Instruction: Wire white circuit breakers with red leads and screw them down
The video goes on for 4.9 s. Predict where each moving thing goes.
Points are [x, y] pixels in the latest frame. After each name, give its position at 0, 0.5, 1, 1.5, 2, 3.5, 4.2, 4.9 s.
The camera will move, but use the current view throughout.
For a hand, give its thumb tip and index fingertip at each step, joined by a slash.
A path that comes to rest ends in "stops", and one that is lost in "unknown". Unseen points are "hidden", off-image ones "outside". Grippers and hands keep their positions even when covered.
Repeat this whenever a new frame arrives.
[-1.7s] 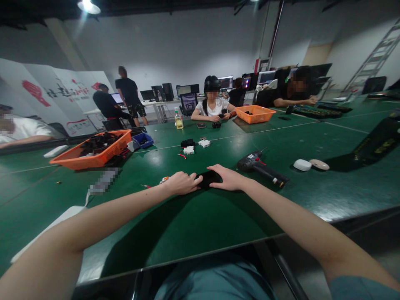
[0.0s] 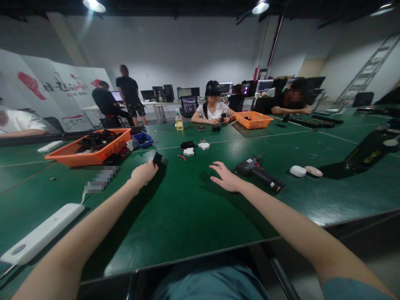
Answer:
short red wire lead: [182, 157] [182, 157] [182, 157] [182, 157] [182, 157] [207, 183] stops
left hand: [158, 166]/[151, 167] [150, 163]/[145, 165] [150, 164]/[145, 166] [154, 160]/[148, 156] [151, 167]/[150, 158] stops
right hand: [212, 178]/[209, 167] [212, 177]/[209, 168] [211, 177]/[209, 169] [212, 176]/[209, 168] [187, 168]/[188, 165] [211, 183]/[208, 174] stops

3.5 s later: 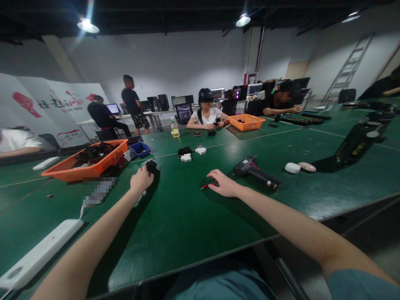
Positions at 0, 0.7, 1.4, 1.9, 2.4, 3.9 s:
white circuit breaker: [186, 157] [186, 157] [186, 157] [185, 157] [194, 172] [197, 178]
right hand: [209, 186]/[206, 178] [209, 186]/[206, 179] [207, 185]/[205, 178] [187, 165]/[186, 159] [192, 182]/[192, 178] [201, 192]/[195, 182]

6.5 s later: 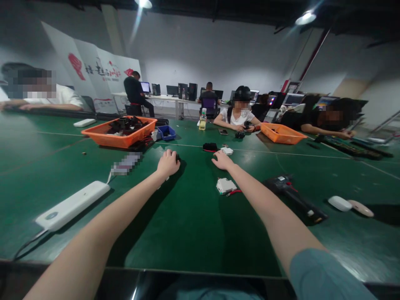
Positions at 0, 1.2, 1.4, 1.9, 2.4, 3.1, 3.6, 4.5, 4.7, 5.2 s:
black circuit breaker: [177, 158] [178, 159] [178, 160] [178, 160] [178, 160] [178, 159] [179, 159] [183, 162] stops
black circuit breaker: [210, 147] [210, 147] [210, 147] [210, 147] [209, 147] [211, 154] [211, 155] [240, 180] stops
short red wire lead: [209, 152] [215, 156] [221, 166] [237, 191] stops
left hand: [179, 161]/[177, 156] [178, 161]/[180, 155] [178, 162]/[179, 155] [178, 162]/[180, 155] [178, 162]/[180, 155] [178, 162]/[180, 156] [179, 161]/[180, 155] [187, 163]/[186, 161] stops
right hand: [213, 160]/[214, 157] [217, 159]/[216, 158] [223, 169]/[222, 166] [229, 174]/[226, 172] [212, 151]/[212, 145] [216, 159]/[217, 155] [212, 157]/[214, 152] [243, 183]/[246, 177] stops

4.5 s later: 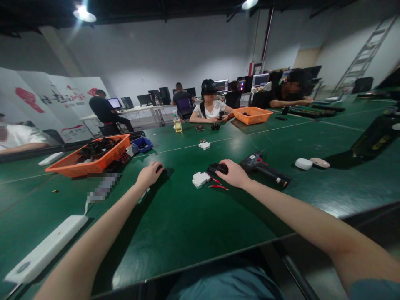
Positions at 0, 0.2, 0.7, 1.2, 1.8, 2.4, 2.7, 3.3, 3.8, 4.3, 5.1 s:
left hand: [164, 169]/[163, 167] [164, 169]/[163, 169] [164, 171]/[164, 168] [163, 168]/[156, 172] [164, 168]/[158, 168] [162, 168]/[156, 165] [160, 170]/[156, 164] [157, 171]/[158, 164] [163, 168]/[157, 165] [164, 169]/[160, 166] [161, 170]/[157, 174]

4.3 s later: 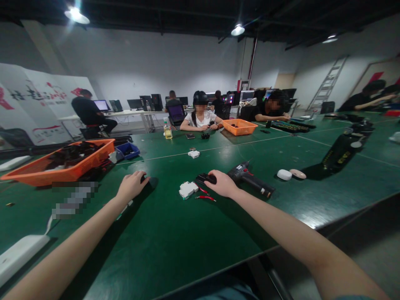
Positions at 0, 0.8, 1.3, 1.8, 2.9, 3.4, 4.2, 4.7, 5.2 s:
black circuit breaker: [144, 178] [143, 180] [143, 180] [142, 180] [128, 189] [128, 189] [159, 168] [177, 155] [174, 155]
white circuit breaker: [126, 208] [126, 208] [126, 208] [126, 208] [122, 205] [124, 205] [156, 176] [174, 161] [173, 163]
left hand: [149, 178]/[146, 175] [146, 179]/[141, 184] [147, 178]/[142, 182] [148, 177]/[141, 183] [122, 217]/[128, 204] [123, 207]/[128, 201] [160, 173]/[158, 165] [177, 159]/[175, 154] [175, 167]/[176, 164]

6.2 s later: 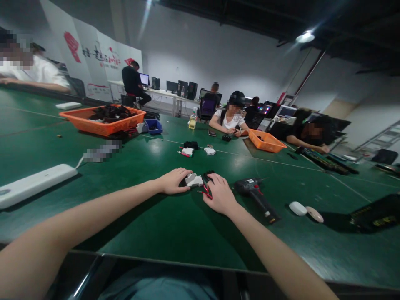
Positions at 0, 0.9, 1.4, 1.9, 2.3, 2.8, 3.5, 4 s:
black circuit breaker: [209, 178] [217, 178] stops
left hand: [189, 189]/[193, 173] [185, 185]/[196, 169] [180, 186]/[195, 172] [184, 190]/[196, 177] [188, 190]/[196, 179] [190, 191]/[193, 184] [190, 189]/[192, 182] [192, 190]/[188, 187]
right hand: [206, 193]/[207, 187] [210, 192]/[213, 192] [213, 190]/[214, 188] [211, 189]/[213, 189] [212, 192]/[212, 190] [221, 195]/[221, 193] [214, 185]/[215, 186] [205, 198]/[217, 204]

